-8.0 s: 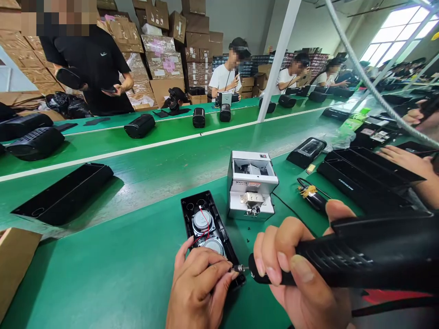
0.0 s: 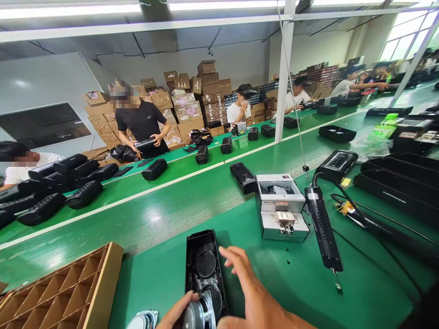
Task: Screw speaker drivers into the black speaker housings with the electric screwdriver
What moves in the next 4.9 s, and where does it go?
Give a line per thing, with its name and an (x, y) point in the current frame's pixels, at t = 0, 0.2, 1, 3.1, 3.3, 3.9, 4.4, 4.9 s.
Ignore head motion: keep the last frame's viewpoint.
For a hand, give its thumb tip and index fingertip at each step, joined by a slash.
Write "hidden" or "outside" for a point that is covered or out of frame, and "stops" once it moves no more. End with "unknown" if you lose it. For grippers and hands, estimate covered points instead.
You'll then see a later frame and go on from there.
black electric screwdriver: (322, 227) (322, 227) (322, 227) (341, 180) (316, 182) (278, 186) (267, 197) (264, 197)
black speaker housing: (205, 277) (209, 280) (242, 287) hidden (253, 275) (257, 281) (256, 285) (258, 284)
silver speaker driver with wires: hidden (196, 286) (235, 279) hidden (248, 268) stops
right hand: (219, 319)/(220, 255) (232, 301)/(223, 250) outside/(249, 272) (309, 197)/(317, 175) (291, 190)/(302, 173) (256, 204)/(266, 199) (248, 212)/(256, 205) (247, 215)/(255, 206)

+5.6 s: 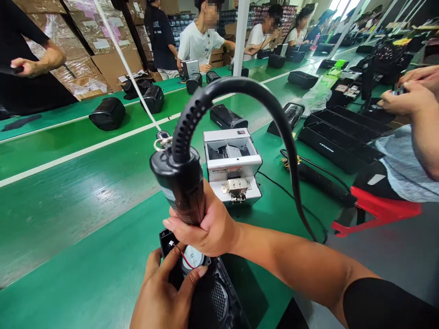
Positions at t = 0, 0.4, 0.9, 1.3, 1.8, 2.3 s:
black electric screwdriver: (183, 190) (194, 183) (207, 178) (205, 188) (181, 213) (190, 199)
left hand: (199, 262)/(189, 246) (192, 262)/(188, 239) (192, 263)/(183, 238) (198, 265)/(189, 244) (197, 267)/(187, 239) (195, 267)/(189, 244)
right hand: (162, 233)/(174, 198) (169, 222)/(180, 191) (174, 216)/(189, 193) (176, 228)/(188, 196) (166, 257)/(171, 213) (163, 247)/(178, 211)

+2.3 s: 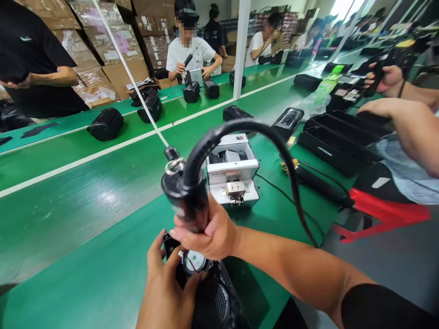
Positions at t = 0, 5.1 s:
black electric screwdriver: (189, 199) (320, 213)
left hand: (195, 265)/(189, 244) (224, 324)/(212, 282)
right hand: (165, 242)/(179, 210) (273, 226)/(281, 201)

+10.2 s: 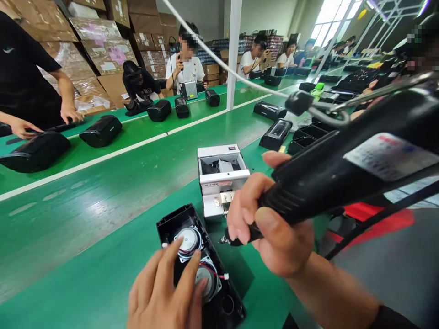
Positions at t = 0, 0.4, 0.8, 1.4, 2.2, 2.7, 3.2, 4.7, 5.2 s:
black electric screwdriver: (336, 175) (333, 139) (261, 156) (280, 154) (235, 185) (236, 194) hidden (393, 166) (257, 162)
black speaker housing: hidden (195, 259) (195, 257) (198, 266) (199, 266) (199, 266) (200, 268) (204, 259) (208, 272)
silver speaker driver with wires: hidden (206, 283) (205, 274) (203, 283) (204, 281) (205, 280) (205, 284) (217, 280) (211, 287)
right hand: (251, 210)/(266, 164) (259, 168)/(283, 137) (222, 181)/(234, 165) (221, 207)/(231, 176) (199, 223)/(205, 188) (195, 229)/(216, 234) unknown

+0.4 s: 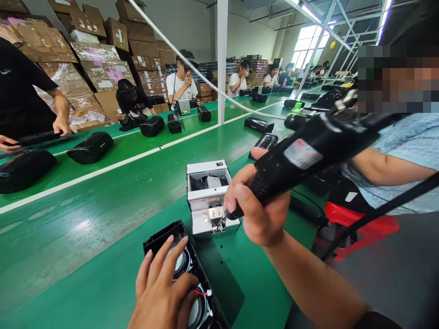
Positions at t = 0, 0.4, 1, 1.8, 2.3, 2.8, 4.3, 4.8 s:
black electric screwdriver: (292, 164) (241, 175) (246, 180) (217, 204) (219, 212) hidden (346, 185) (238, 180)
black speaker housing: (184, 281) (183, 280) (188, 289) (187, 290) (188, 289) (188, 291) (189, 282) (193, 296)
silver speaker driver with wires: (194, 309) (193, 299) (192, 309) (192, 307) (194, 306) (193, 310) (202, 304) (195, 313)
left hand: (188, 282)/(193, 290) (203, 295)/(198, 283) (191, 322)/(185, 303) (195, 323)/(191, 297) (195, 321)/(190, 296) (195, 318)/(193, 297) (218, 268)/(213, 285) (195, 279)/(202, 276)
right hand: (236, 188)/(253, 162) (206, 200)/(216, 184) (198, 229)/(208, 198) (183, 244)/(189, 208) (178, 250)/(200, 254) unknown

